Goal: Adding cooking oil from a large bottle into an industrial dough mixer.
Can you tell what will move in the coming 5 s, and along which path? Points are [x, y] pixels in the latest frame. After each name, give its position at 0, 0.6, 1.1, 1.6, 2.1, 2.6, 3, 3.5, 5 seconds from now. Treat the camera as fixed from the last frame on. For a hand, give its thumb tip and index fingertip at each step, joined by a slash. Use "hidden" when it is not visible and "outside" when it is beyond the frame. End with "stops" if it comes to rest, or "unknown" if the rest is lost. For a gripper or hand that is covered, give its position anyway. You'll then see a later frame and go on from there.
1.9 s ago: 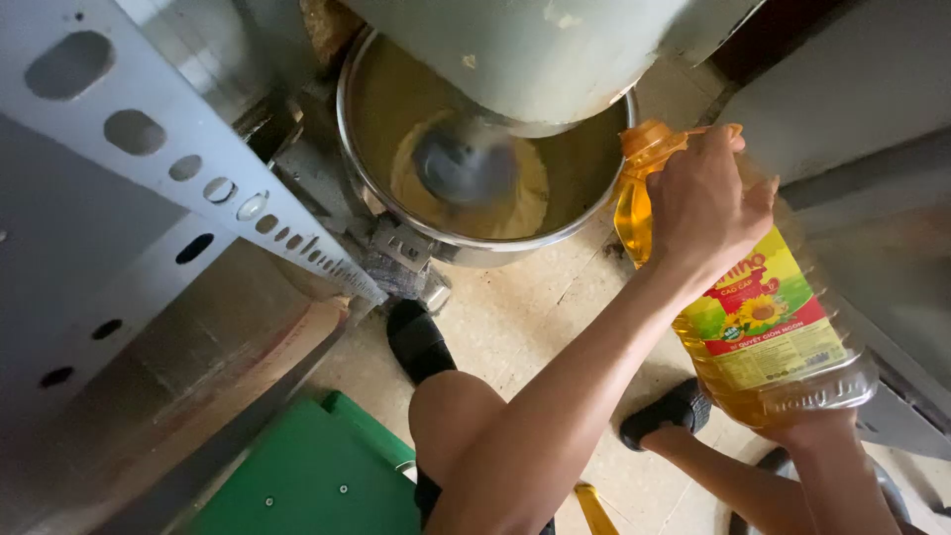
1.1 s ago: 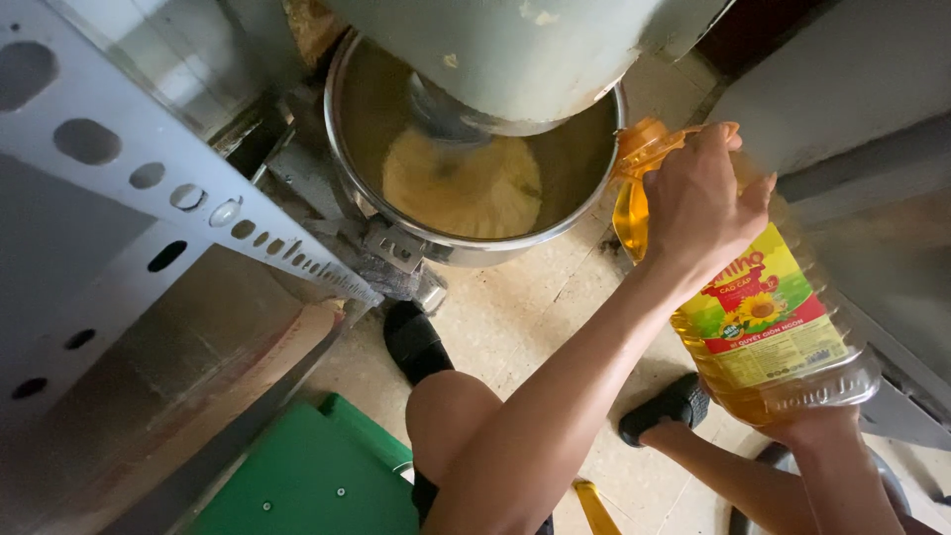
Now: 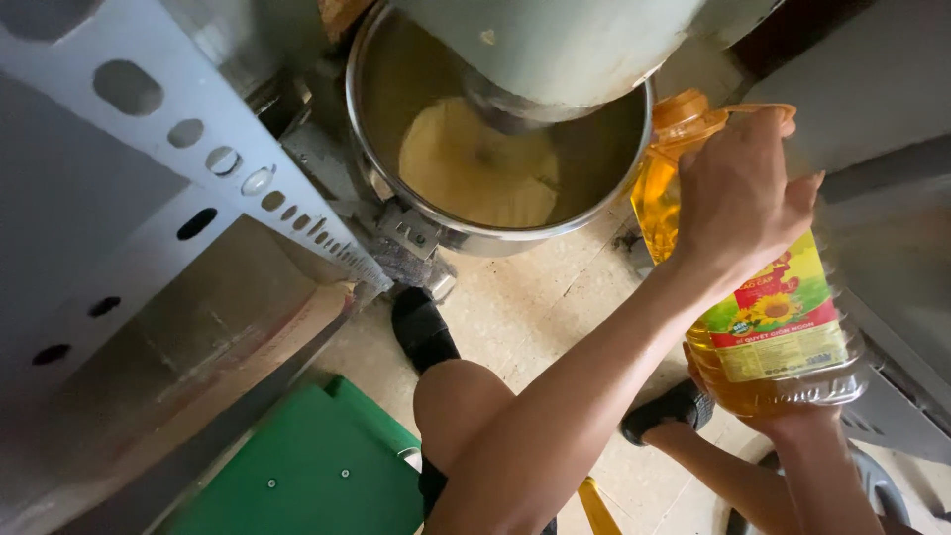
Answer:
large plastic cooking oil bottle with sunflower label: [752, 273] [752, 273] [757, 276] [757, 277] [754, 277] [756, 277] [759, 277] [759, 277] [770, 289]
right hand: [809, 304]/[743, 283] [803, 305]/[747, 282] [806, 307]/[750, 287] [814, 308]/[748, 288] [817, 309]/[746, 291] [819, 308]/[746, 291] [821, 310]/[752, 290] [812, 312]/[752, 294] [839, 374]/[832, 357]

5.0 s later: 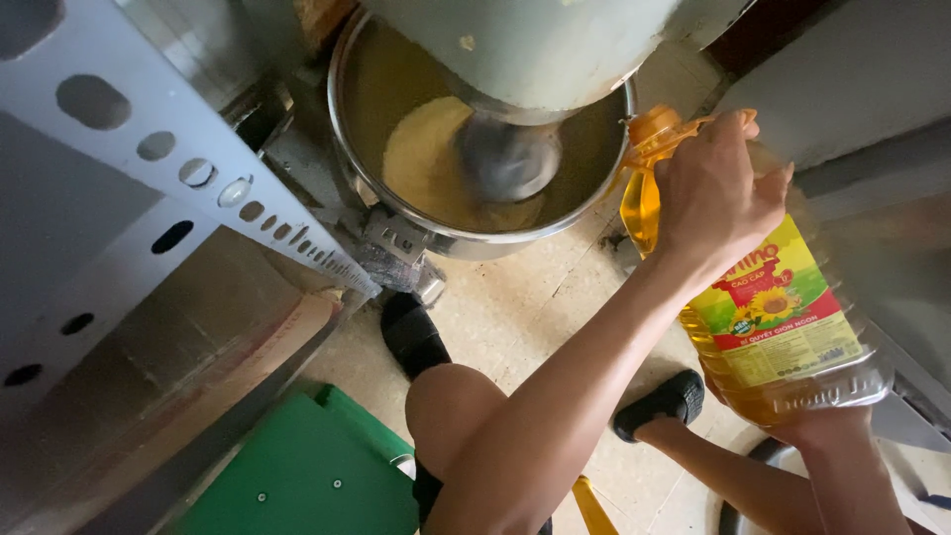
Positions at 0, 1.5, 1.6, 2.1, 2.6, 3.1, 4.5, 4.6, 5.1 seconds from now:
large plastic cooking oil bottle with sunflower label: [752, 281] [758, 288] [757, 288] [751, 283] [734, 271] stops
right hand: [823, 362]/[817, 346] [786, 363]/[773, 337] [764, 363]/[752, 335] [777, 311]/[733, 295] [788, 302]/[727, 277] [780, 292]/[727, 272] [780, 296]/[733, 276] [791, 297]/[730, 281] [785, 297]/[727, 284]

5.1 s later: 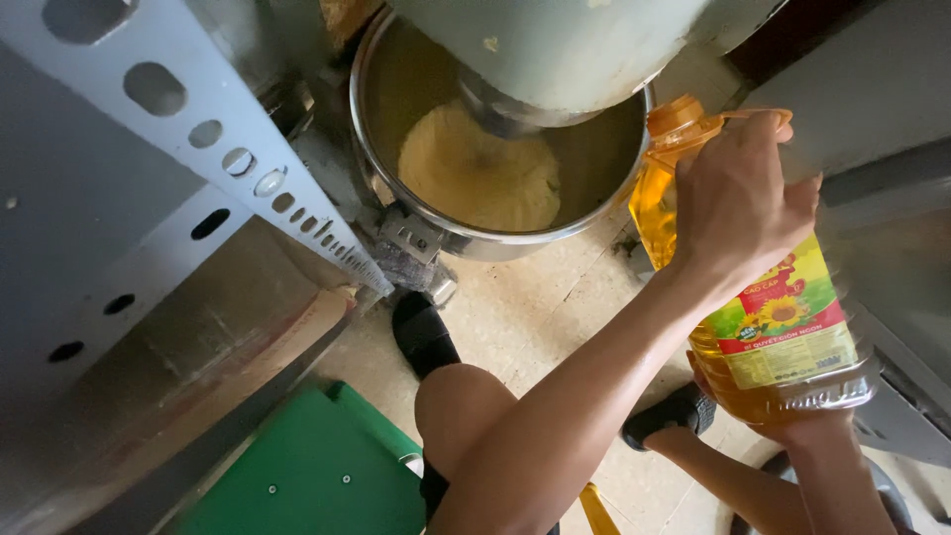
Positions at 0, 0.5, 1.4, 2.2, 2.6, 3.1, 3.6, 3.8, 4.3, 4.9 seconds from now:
large plastic cooking oil bottle with sunflower label: [759, 276] [761, 277] [761, 279] [770, 285] [773, 288] stops
right hand: [803, 304]/[743, 290] [808, 305]/[746, 291] [811, 304]/[756, 285] [830, 324]/[757, 310] [835, 323]/[764, 312] [835, 325]/[771, 311] [839, 339]/[776, 323] [830, 334]/[766, 321] [808, 333]/[762, 322] [784, 352]/[755, 332]

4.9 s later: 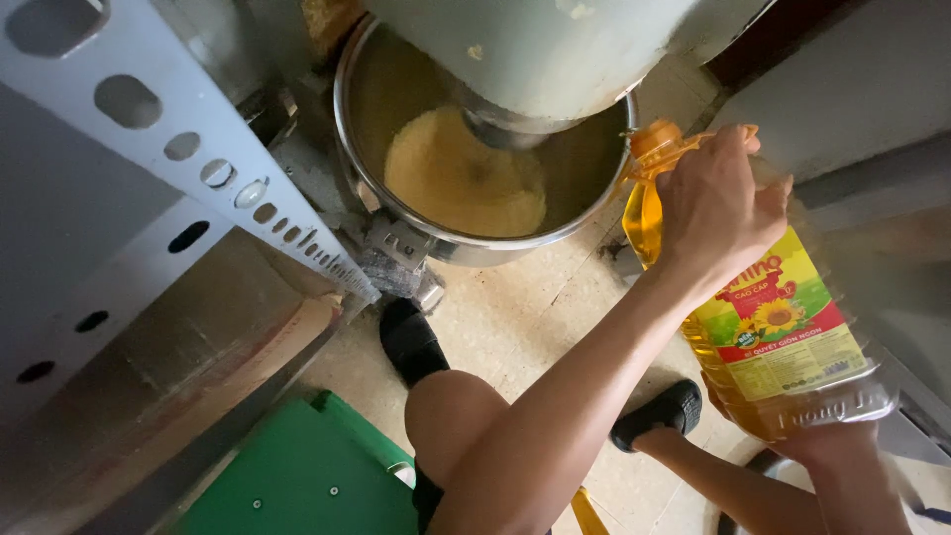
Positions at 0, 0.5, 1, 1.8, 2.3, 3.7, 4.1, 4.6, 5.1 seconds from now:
large plastic cooking oil bottle with sunflower label: [756, 296] [747, 287] stops
left hand: [788, 183]/[747, 131] [786, 182]/[745, 128] [795, 173]/[761, 122] [793, 174]/[755, 113] [792, 175]/[751, 118] [796, 174]/[750, 119] [797, 178]/[751, 122] [798, 176]/[753, 117] [799, 180]/[752, 125]
right hand: [765, 352]/[737, 333] [808, 326]/[743, 311] [799, 300]/[724, 288] [795, 300]/[730, 287] [804, 305]/[732, 289] [802, 308]/[737, 290] [808, 310]/[733, 294] stops

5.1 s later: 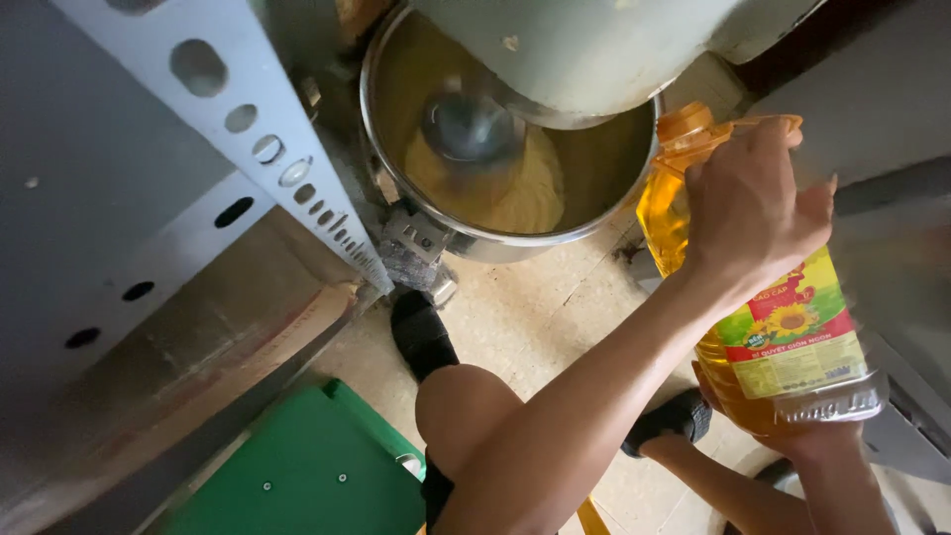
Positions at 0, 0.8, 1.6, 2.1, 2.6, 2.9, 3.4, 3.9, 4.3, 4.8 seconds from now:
large plastic cooking oil bottle with sunflower label: [770, 287] [776, 293] [782, 297] [785, 299] [786, 302] [787, 302] [786, 303] [787, 303] [774, 290] [769, 278]
left hand: [832, 187]/[786, 130] [825, 181]/[780, 124] [843, 185]/[783, 129] [847, 186]/[785, 127] [847, 189]/[782, 128] [849, 192]/[783, 128] [848, 193]/[779, 128] [851, 193]/[780, 128] [860, 180]/[796, 119] [866, 170]/[799, 113]
right hand: [823, 317]/[749, 303] [830, 331]/[762, 319] [847, 340]/[773, 325] [846, 341]/[776, 329] [848, 344]/[776, 326] [847, 343]/[779, 328] [855, 344]/[777, 327] [845, 346]/[773, 333] [838, 340]/[760, 321] [820, 320]/[744, 300]

